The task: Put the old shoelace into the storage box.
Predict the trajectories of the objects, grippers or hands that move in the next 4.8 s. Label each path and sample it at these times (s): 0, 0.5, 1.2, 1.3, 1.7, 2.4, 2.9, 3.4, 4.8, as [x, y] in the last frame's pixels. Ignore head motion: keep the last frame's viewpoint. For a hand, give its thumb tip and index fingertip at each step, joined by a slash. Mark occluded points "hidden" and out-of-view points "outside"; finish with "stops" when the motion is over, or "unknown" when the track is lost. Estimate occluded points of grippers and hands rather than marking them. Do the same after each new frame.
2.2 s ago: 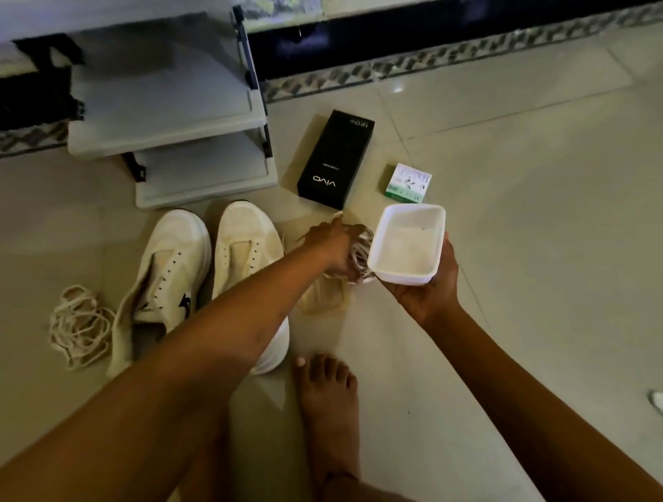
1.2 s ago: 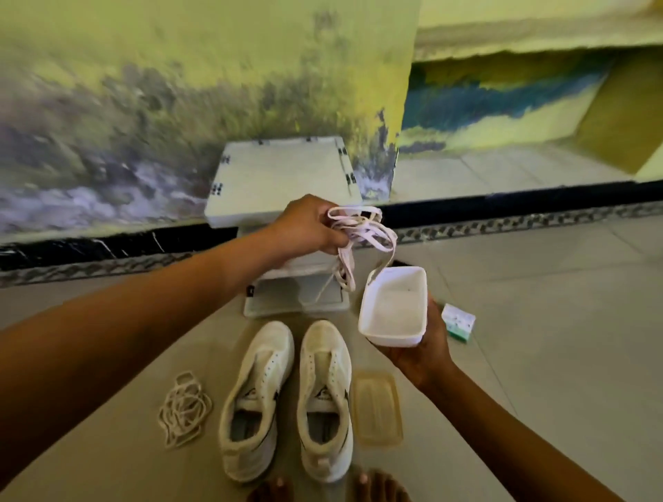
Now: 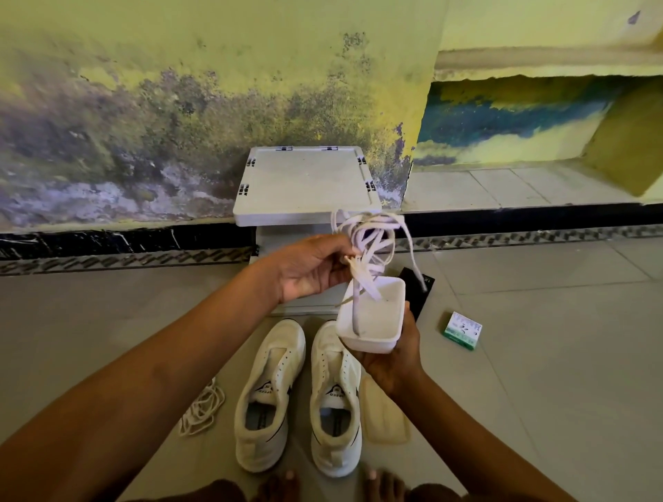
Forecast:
white plastic storage box: [372, 315] [368, 315] [364, 316] [365, 316] [359, 318] [328, 335] [319, 351] [349, 318] [375, 321]
old off-white shoelace bundle: [368, 243] [358, 280] [366, 309] [367, 310] [362, 313] [328, 335] [318, 346] [347, 321] [375, 325]
left hand: [360, 256]/[365, 248] [341, 284]/[342, 281] [359, 300]/[364, 285] [359, 306]/[365, 295] [359, 311]/[363, 291] [363, 266]/[356, 257] [355, 303]/[355, 290] [328, 274]/[346, 275] [369, 298]/[394, 304]
right hand: [398, 302]/[365, 295] [393, 299]/[359, 292] [390, 300]/[352, 297] [391, 301]/[354, 297] [385, 300]/[348, 298] [351, 307]/[314, 316] [340, 313]/[306, 326] [371, 300]/[335, 302] [398, 307]/[362, 305]

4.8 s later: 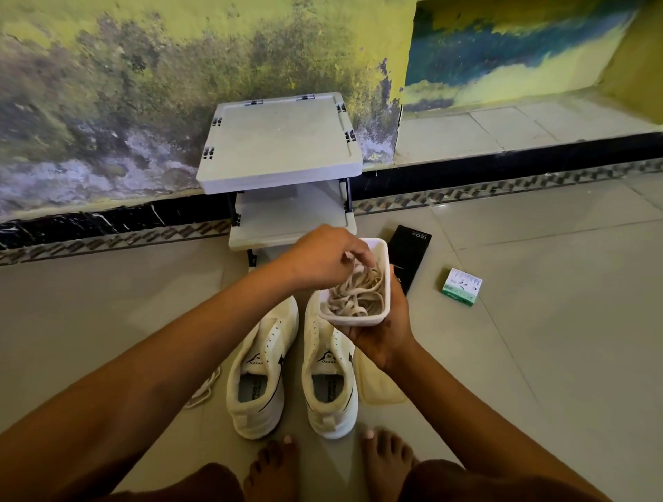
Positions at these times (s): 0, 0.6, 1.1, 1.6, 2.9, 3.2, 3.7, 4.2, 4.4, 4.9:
white plastic storage box: [358, 286] [431, 317] [438, 333] [419, 306] [371, 280] [365, 281] [356, 279] [354, 286] [363, 267] [356, 235]
translucent yellowish lid: [379, 379] [379, 379] [397, 365] [365, 292] [365, 280] [364, 278] [356, 277] [354, 285] [363, 265] [356, 233]
old off-white shoelace bundle: [356, 290] [430, 319] [437, 333] [418, 310] [369, 279] [364, 280] [354, 280] [353, 283] [361, 266] [356, 235]
left hand: [348, 261]/[377, 266] [370, 334]/[374, 317] [384, 372]/[373, 326] [367, 273]/[369, 276] [342, 270]/[359, 244] [341, 272]/[353, 240] [345, 281]/[346, 267] [336, 238]/[343, 255] [342, 253]/[351, 264] [337, 246]/[345, 251]
right hand: [383, 268]/[343, 269] [436, 316]/[399, 323] [459, 326]/[431, 319] [442, 297]/[414, 292] [403, 268]/[361, 260] [394, 268]/[353, 263] [396, 252]/[357, 258] [386, 235]/[358, 263] [396, 225]/[364, 249] [392, 222]/[366, 237]

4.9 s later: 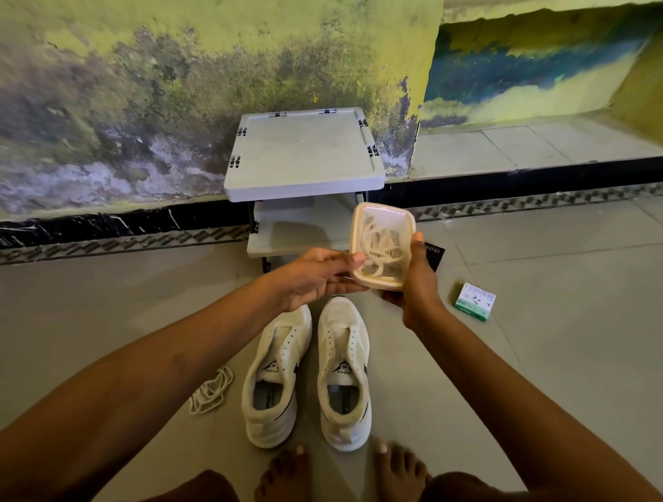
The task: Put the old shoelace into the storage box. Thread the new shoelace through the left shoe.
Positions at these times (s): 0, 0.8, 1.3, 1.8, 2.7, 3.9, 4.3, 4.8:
white plastic storage box: [381, 247] [324, 220] stops
translucent yellowish lid: [381, 245] [324, 213] [320, 209] stops
old off-white shoelace bundle: [381, 247] [323, 217] [326, 211] stops
new white shoelace: [211, 390] [211, 390] [211, 390] [211, 390] [81, 266] outside outside [254, 217]
left hand: [363, 257]/[369, 263] [308, 223]/[308, 226] [293, 241]/[297, 240] [180, 371]/[183, 358] [67, 215]/[73, 212] outside outside [222, 181]/[224, 136]
right hand: [415, 236]/[388, 249] [344, 263]/[353, 227] [333, 272]/[348, 238] [250, 340]/[257, 307] [193, 280]/[206, 242] [49, 173]/[80, 161] [164, 174]/[150, 214] [281, 162]/[278, 184]

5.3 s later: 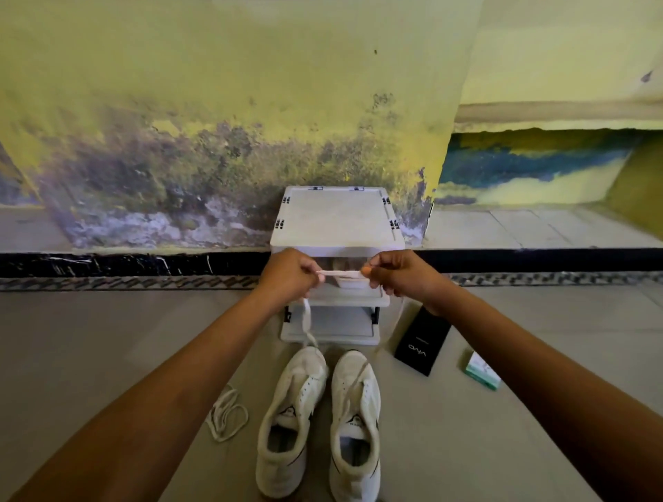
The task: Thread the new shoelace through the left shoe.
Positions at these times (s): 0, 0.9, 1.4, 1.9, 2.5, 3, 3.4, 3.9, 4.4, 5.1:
new white shoelace: [340, 273] [334, 293] [327, 302] [311, 281] [306, 284] [309, 313] [301, 374] [323, 337] [329, 339] [315, 315]
left hand: [322, 276]/[323, 279] [323, 304]/[325, 302] [338, 289]/[342, 285] [306, 280]/[310, 284] [301, 284]/[312, 272] [301, 270]/[293, 257] [296, 261]/[295, 260] [329, 265]/[329, 261] [330, 265]/[334, 262] [229, 269]/[236, 265]
right hand: [362, 269]/[363, 275] [357, 279]/[356, 281] [344, 279]/[354, 280] [371, 269]/[345, 242] [365, 257]/[349, 264] [349, 253]/[341, 274] [343, 259]/[339, 269] [334, 268]/[338, 260] [336, 268]/[344, 251] [368, 329]/[378, 344]

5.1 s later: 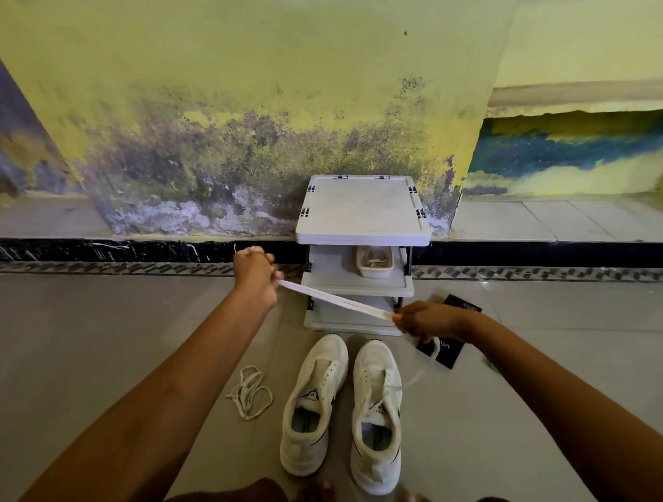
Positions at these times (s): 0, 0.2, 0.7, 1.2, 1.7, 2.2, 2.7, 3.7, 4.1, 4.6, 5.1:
new white shoelace: [340, 301] [338, 298] [346, 311] [354, 296] [350, 330] [347, 292] [357, 318] [336, 303] [316, 346] [340, 369] [354, 370]
left hand: [257, 254]/[264, 250] [259, 254]/[267, 250] [361, 275]/[365, 288] [353, 277]/[363, 284] [319, 251]/[336, 257] [273, 246]/[286, 243] [368, 287]/[370, 306] [257, 286]/[254, 296] [277, 281]/[289, 287] [343, 284]/[355, 284] [346, 300]/[348, 297]
right hand: [392, 318]/[402, 332] [390, 297]/[393, 314] [366, 274]/[363, 294] [376, 280]/[378, 300] [386, 321]/[379, 307] [369, 295]/[366, 314] [363, 289]/[364, 306] [427, 318]/[427, 330] [406, 298]/[403, 304] [404, 343]/[397, 338] [347, 306]/[337, 316]

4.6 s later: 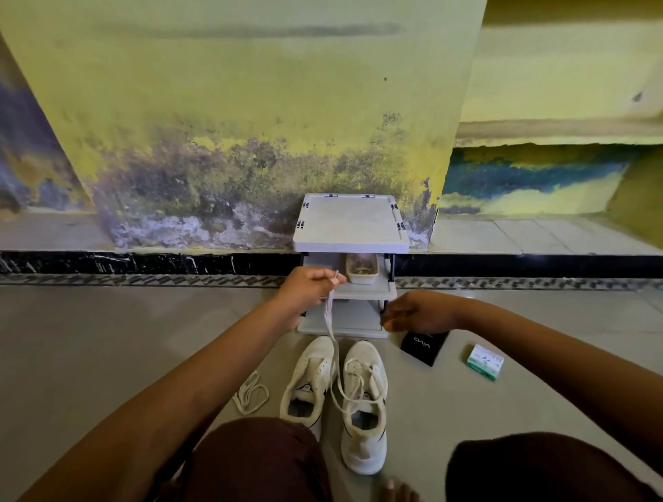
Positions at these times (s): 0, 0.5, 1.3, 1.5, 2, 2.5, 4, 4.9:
new white shoelace: [333, 347] [344, 353] [371, 386] [383, 375] [377, 376] [373, 380] [311, 361] [312, 370]
white sneaker: [308, 385] [308, 385] [308, 385] [308, 385] [320, 398] stops
left hand: [335, 277]/[345, 277] [338, 295]/[339, 292] [324, 351]/[317, 339] [320, 370]/[309, 362] [316, 377]/[310, 367] [304, 377]/[309, 372] [281, 321]/[288, 323] [276, 393]/[278, 402]
right hand: [385, 325]/[380, 323] [338, 300]/[330, 308] [337, 337]/[333, 348] [330, 354]/[324, 364] [323, 367]/[321, 372] [318, 365]/[318, 371] [313, 372]/[321, 354] [315, 379]/[324, 356]

